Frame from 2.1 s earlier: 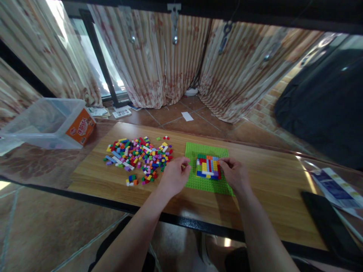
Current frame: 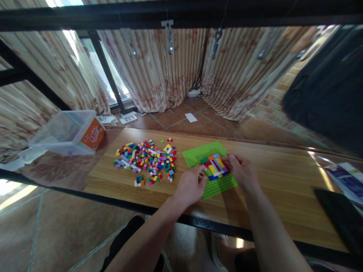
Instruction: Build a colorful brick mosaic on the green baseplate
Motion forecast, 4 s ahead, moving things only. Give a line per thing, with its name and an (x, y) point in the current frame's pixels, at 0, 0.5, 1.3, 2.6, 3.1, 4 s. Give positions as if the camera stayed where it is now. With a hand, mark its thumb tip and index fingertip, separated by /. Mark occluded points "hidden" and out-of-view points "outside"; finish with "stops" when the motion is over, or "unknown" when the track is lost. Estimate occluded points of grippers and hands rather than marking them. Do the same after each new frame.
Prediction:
long white brick: (136, 168) (136, 168) (136, 168) (159, 159) (197, 173) (229, 175)
small purple brick: hidden hidden hidden hidden (187, 175) (197, 169)
left hand: (204, 177)/(208, 169) (146, 150)/(149, 147) (112, 163)/(114, 158) (160, 164)/(165, 166) (187, 176)/(192, 174) (198, 172)/(199, 163)
right hand: (228, 154)/(224, 156) (234, 153)/(232, 152) (145, 177)/(145, 175) (161, 166)/(163, 165) (199, 169)/(198, 173) (229, 172)/(230, 171)

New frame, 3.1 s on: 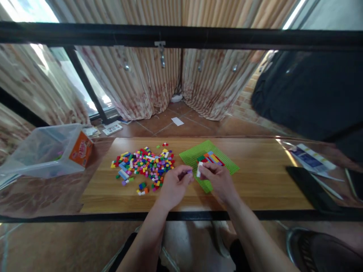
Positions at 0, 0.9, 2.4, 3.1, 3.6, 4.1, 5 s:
long white brick: (199, 170) (224, 168) (213, 169) stops
small purple brick: (190, 174) (196, 168) (204, 176) (205, 175) (195, 169) (202, 170) (226, 158)
left hand: (190, 174)/(194, 172) (197, 171)/(196, 162) (205, 177)/(205, 165) (206, 177)/(205, 165) (197, 172)/(199, 166) (201, 173)/(205, 166) (201, 176)/(201, 168)
right hand: (200, 166)/(199, 170) (224, 165)/(224, 164) (211, 168)/(216, 161) (209, 167)/(215, 160) (215, 161)/(217, 158) (204, 174)/(199, 168) (226, 161)/(224, 158)

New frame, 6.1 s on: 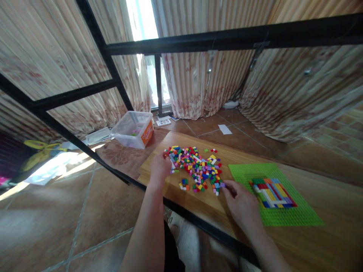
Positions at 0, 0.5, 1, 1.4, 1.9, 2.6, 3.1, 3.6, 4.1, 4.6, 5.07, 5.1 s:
long light blue brick: hidden hidden hidden (180, 159) (225, 176) (234, 178) (263, 182) (317, 211) (292, 209) (289, 205) (293, 208) (293, 208)
red brick: hidden hidden hidden hidden hidden hidden (205, 155) (238, 178) hidden hidden hidden hidden
left hand: (168, 158)/(170, 154) (172, 162)/(171, 154) (171, 161)/(171, 157) (182, 158)/(182, 156) (200, 155)/(202, 151) (190, 151)/(192, 146) (207, 155)/(209, 148) (246, 179)/(247, 176) (260, 199)/(252, 173) (273, 206)/(258, 184) (276, 210)/(259, 191) (276, 210)/(259, 191)
right hand: (224, 186)/(222, 183) (220, 185)/(216, 181) (221, 185)/(216, 181) (221, 182)/(218, 179) (225, 182)/(220, 177) (237, 183)/(231, 178) (264, 184)/(258, 184) (315, 208)/(317, 206) (291, 207)/(294, 202) (293, 205)/(297, 200) (304, 205)/(297, 200) (303, 205)/(297, 200)

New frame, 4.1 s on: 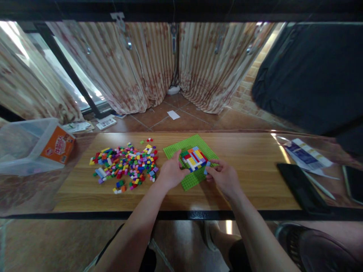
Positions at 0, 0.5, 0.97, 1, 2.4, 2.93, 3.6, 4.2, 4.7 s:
green baseplate with brick mosaic: (193, 160) (197, 162) stops
red brick: hidden hidden hidden hidden (182, 168) (208, 157) (199, 171) (199, 170) (202, 171)
left hand: (188, 171)/(182, 152) (197, 172)/(187, 159) (199, 174)/(188, 164) (199, 174)/(188, 164) (184, 159)/(186, 146) (183, 158)/(185, 150) (188, 169)/(189, 159) (192, 167)/(190, 160) (195, 165)/(190, 159)
right hand: (206, 167)/(208, 162) (208, 165)/(212, 159) (212, 162)/(211, 159) (211, 162)/(211, 159) (192, 169)/(190, 169) (208, 163)/(206, 162) (204, 173)/(203, 174) (205, 173)/(205, 175) (206, 174)/(206, 175)

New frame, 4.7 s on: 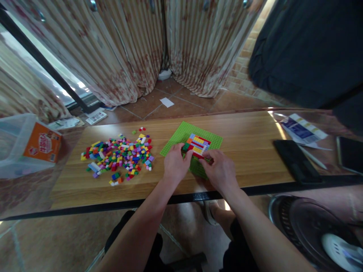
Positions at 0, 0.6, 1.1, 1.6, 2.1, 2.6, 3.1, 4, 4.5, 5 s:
red brick: (198, 156) (176, 151) (175, 159) hidden hidden hidden hidden hidden hidden hidden
long light blue brick: (94, 167) (94, 167) (94, 167) (94, 167) (94, 167) hidden hidden (103, 168) (103, 165) (155, 160)
left hand: (190, 150)/(185, 145) (181, 146)/(180, 141) (174, 151)/(177, 150) (145, 150)/(150, 152) (132, 149)/(134, 144) (84, 157)/(91, 154) (94, 175)/(92, 168) (99, 174)/(101, 170) (102, 169)/(100, 166) (149, 161)/(152, 154)
right hand: (202, 158)/(202, 158) (196, 157)/(198, 156) (175, 158)/(175, 157) (170, 165)/(169, 165) (164, 175)/(161, 181) (165, 176)/(163, 179) (160, 181)/(161, 180) (160, 178)/(158, 182) (160, 177)/(159, 182) (171, 164)/(168, 161)

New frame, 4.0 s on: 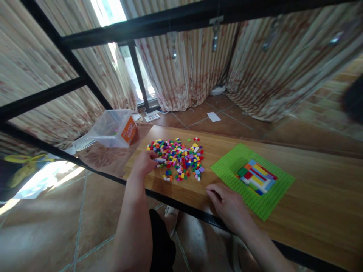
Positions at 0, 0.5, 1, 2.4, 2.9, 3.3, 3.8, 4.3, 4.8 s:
green baseplate with brick mosaic: (254, 178) (254, 178) (254, 178) (254, 178) (254, 178) (254, 178) (255, 172) (251, 171) (247, 170)
long light blue brick: (161, 160) (163, 158) (213, 172) (255, 180) (258, 181) (259, 181) (257, 180) (249, 179) (249, 179)
left hand: (156, 163)/(157, 160) (161, 161)/(159, 157) (205, 170)/(208, 165) (244, 180)/(247, 181) (248, 174)/(246, 175) (247, 173)/(243, 171) (237, 168)/(235, 163) (230, 169)/(232, 158) (237, 178)/(239, 169)
right hand: (210, 191)/(205, 193) (209, 190)/(206, 194) (230, 182)/(225, 178) (262, 186)/(259, 189) (258, 183)/(263, 186) (258, 182)/(262, 188) (288, 173)/(277, 168) (270, 176)/(259, 176) (260, 175)/(255, 172)

